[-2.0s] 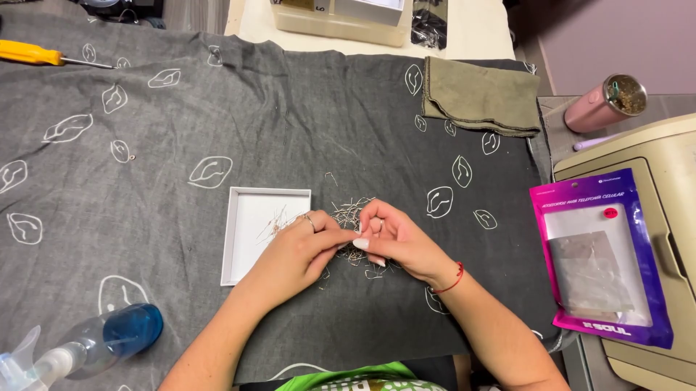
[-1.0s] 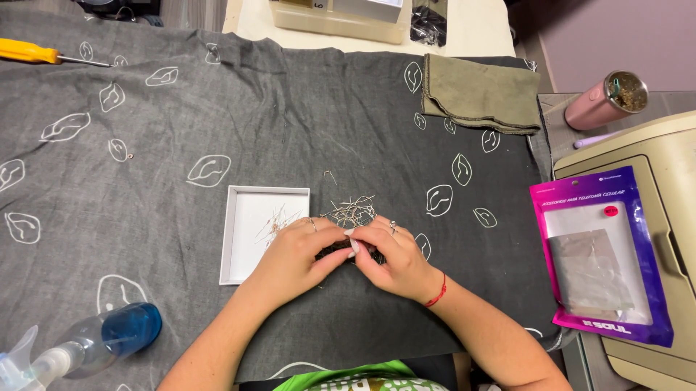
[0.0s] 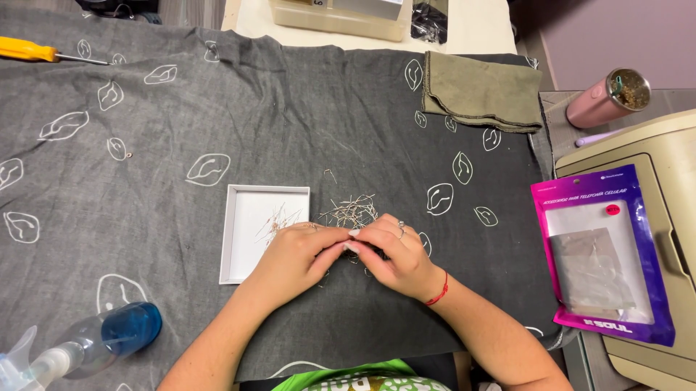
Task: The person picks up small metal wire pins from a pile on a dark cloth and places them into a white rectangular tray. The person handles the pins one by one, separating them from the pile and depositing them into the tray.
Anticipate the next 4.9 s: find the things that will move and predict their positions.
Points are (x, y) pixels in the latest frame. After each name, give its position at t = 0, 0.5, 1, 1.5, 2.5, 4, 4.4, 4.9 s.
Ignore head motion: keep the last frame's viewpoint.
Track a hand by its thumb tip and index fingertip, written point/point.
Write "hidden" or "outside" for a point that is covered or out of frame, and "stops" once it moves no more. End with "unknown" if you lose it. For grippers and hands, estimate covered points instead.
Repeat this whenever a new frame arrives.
right hand: (353, 243)/(352, 236) (353, 243)/(359, 246) (352, 245)/(359, 248) (356, 244)/(361, 243) (354, 240)/(359, 240) (352, 236)/(358, 233) (360, 228)/(363, 229) (359, 230)/(364, 232)

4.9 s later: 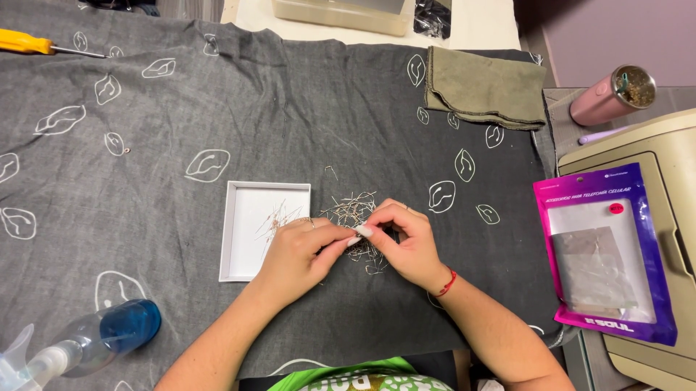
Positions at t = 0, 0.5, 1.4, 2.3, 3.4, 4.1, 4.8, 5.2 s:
small metal wire pin: (358, 235) (359, 232) (360, 227) (357, 224) (357, 226) (325, 213) hidden hidden
left hand: (348, 239)/(357, 238) (348, 238)/(356, 235) (346, 236)/(352, 230) (343, 229)/(349, 224) (344, 232)/(350, 230) (314, 222)/(317, 221) (294, 228)/(282, 239) (303, 216)/(289, 234)
right hand: (361, 227)/(366, 229) (364, 226)/(367, 229) (369, 217)/(372, 222) (367, 219)/(370, 223) (367, 221)/(369, 220) (380, 199)/(379, 193) (363, 236)/(363, 211) (365, 226)/(363, 216)

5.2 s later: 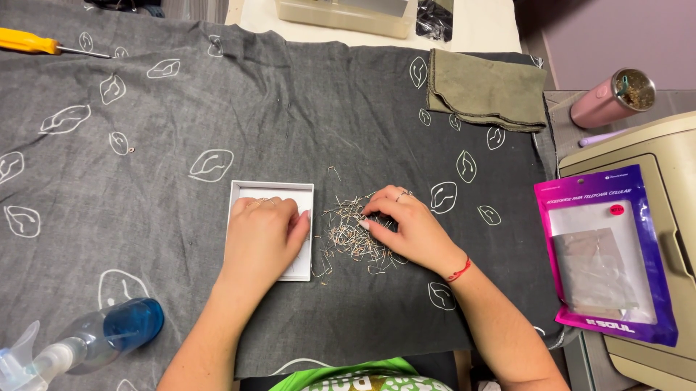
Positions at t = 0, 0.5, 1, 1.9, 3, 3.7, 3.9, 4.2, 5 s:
small metal wire pin: hidden (364, 215) (359, 223) stops
left hand: (305, 215)/(291, 232) (345, 228)/(337, 230) (355, 236)/(355, 225) (356, 235)/(357, 223) (354, 236)/(354, 229) (348, 233)/(354, 227) (349, 233)/(355, 226) (345, 233)/(353, 227) (347, 238)/(350, 230)
right hand: (366, 225)/(364, 215) (371, 217)/(370, 215) (365, 230)/(365, 226) (361, 231)/(361, 224) (358, 234)/(356, 232) (358, 232)/(356, 228) (359, 230)/(357, 227) stops

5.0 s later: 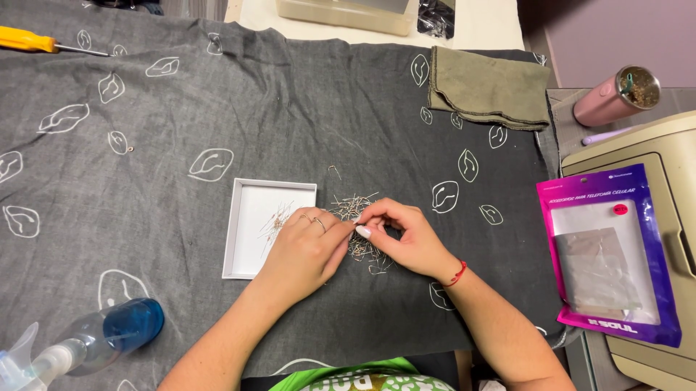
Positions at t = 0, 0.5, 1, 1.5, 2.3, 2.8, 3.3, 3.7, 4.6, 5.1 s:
left hand: (347, 237)/(350, 229) (348, 234)/(351, 228) (350, 234)/(351, 229) (348, 232)/(353, 228) (350, 238)/(355, 236) (351, 239)/(358, 239) (351, 235)/(357, 234) (353, 237)/(358, 231) (350, 241)/(359, 238) (348, 244)/(358, 243)
right hand: (362, 229)/(358, 220) (360, 234)/(358, 220) (359, 234)/(357, 228) (360, 231)/(361, 234) (361, 229)/(366, 232) (365, 226)/(368, 229) (381, 210)/(382, 213) (362, 226)/(364, 223) (362, 226)/(365, 226) (363, 229)/(367, 229)

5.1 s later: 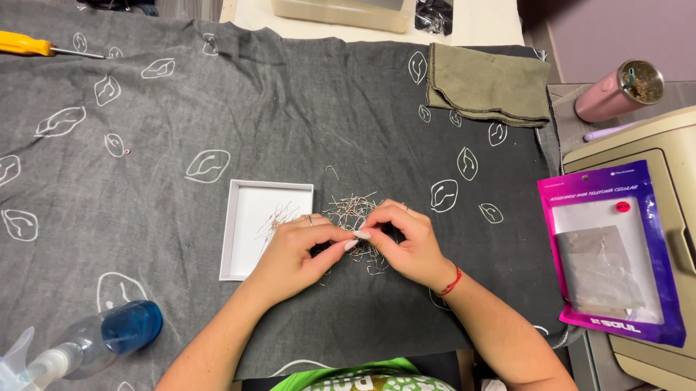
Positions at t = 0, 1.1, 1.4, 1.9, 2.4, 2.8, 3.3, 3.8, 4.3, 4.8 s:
left hand: (346, 245)/(356, 244) (346, 235)/(355, 232) (346, 236)/(356, 233) (349, 239)/(351, 232) (347, 230)/(348, 223) (346, 233)/(351, 228) (349, 233)/(350, 229) (352, 235)/(353, 231) (348, 233)/(352, 227) (348, 238)/(354, 236)
right hand: (361, 230)/(365, 230) (370, 220)/(367, 223) (370, 221)/(367, 223) (355, 241)/(353, 240) (356, 238)/(351, 234) (365, 231)/(355, 221) (365, 226)/(358, 223) (364, 225)/(362, 222) (362, 229)/(363, 227) (362, 230)/(362, 230)

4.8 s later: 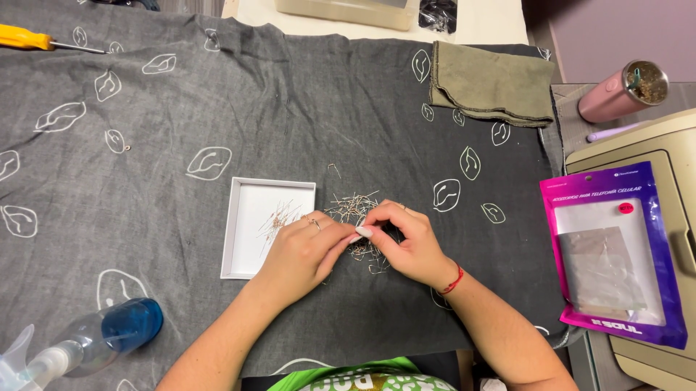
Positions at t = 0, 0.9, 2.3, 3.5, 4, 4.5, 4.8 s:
small metal wire pin: (357, 230) (358, 232) (363, 229) (360, 228) (363, 224) (341, 215) (298, 188)
left hand: (350, 236)/(355, 233) (349, 237)/(357, 235) (353, 236)/(357, 242) (353, 236)/(355, 238) (349, 233)/(351, 231) (330, 220)/(336, 221) (289, 192)/(302, 197)
right hand: (363, 228)/(364, 228) (364, 226)/(366, 226) (371, 220)/(371, 224) (368, 224)/(369, 230) (375, 217)/(373, 227) (386, 206)/(383, 214) (385, 202)/(382, 211)

